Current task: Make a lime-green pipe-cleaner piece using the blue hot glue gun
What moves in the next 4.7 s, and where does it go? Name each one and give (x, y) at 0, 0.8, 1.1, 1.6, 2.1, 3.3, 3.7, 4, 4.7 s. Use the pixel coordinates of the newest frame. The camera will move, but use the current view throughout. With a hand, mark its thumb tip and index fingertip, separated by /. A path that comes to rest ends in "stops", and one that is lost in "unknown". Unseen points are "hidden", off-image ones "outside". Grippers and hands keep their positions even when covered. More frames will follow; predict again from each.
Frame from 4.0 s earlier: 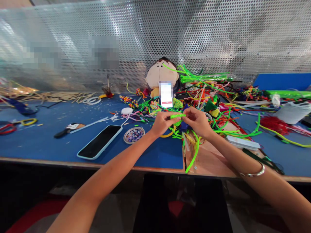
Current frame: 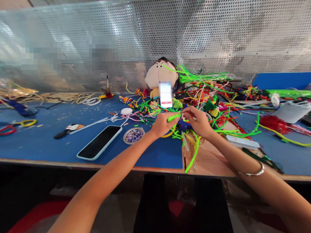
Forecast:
right hand: (185, 113)/(182, 114) (184, 114)/(179, 112) (184, 113)/(181, 110) (188, 110)/(190, 116) (185, 113)/(185, 114) (186, 111)/(185, 113) (188, 109)/(185, 111) (187, 112)/(189, 118) (191, 110)/(187, 112)

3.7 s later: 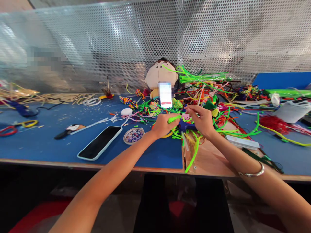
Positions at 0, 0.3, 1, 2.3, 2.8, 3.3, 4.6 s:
right hand: (188, 109)/(184, 111) (187, 112)/(189, 118) (191, 110)/(186, 113) (194, 109)/(193, 112) (193, 110)/(194, 114) (193, 112)/(193, 114) (179, 118)/(183, 119)

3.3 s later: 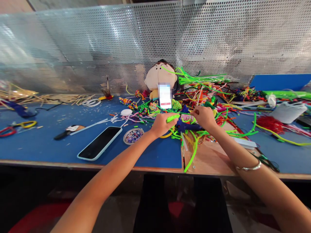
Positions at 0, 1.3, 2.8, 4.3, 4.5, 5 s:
right hand: (192, 112)/(192, 115) (178, 119)/(182, 119) (188, 111)/(185, 110) (191, 114)/(189, 117) (192, 112)/(189, 117) (188, 114)/(189, 118)

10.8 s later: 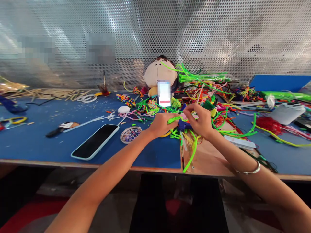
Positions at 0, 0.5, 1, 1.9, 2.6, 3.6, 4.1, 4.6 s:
right hand: (185, 110)/(184, 112) (178, 118)/(179, 118) (180, 116)/(180, 117) (178, 119)/(178, 116) (185, 112)/(185, 115) (188, 112)/(190, 118) (178, 119)/(180, 119) (180, 117)/(180, 119)

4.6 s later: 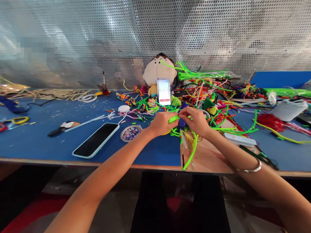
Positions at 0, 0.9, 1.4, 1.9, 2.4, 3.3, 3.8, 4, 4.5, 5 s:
right hand: (180, 115)/(180, 117) (185, 115)/(182, 114) (189, 109)/(189, 114) (190, 113)/(190, 115) (178, 118)/(180, 118) (182, 116)/(179, 118) (185, 119)/(180, 117) (185, 118)/(180, 116) (185, 118)/(181, 116) (193, 105)/(190, 109)

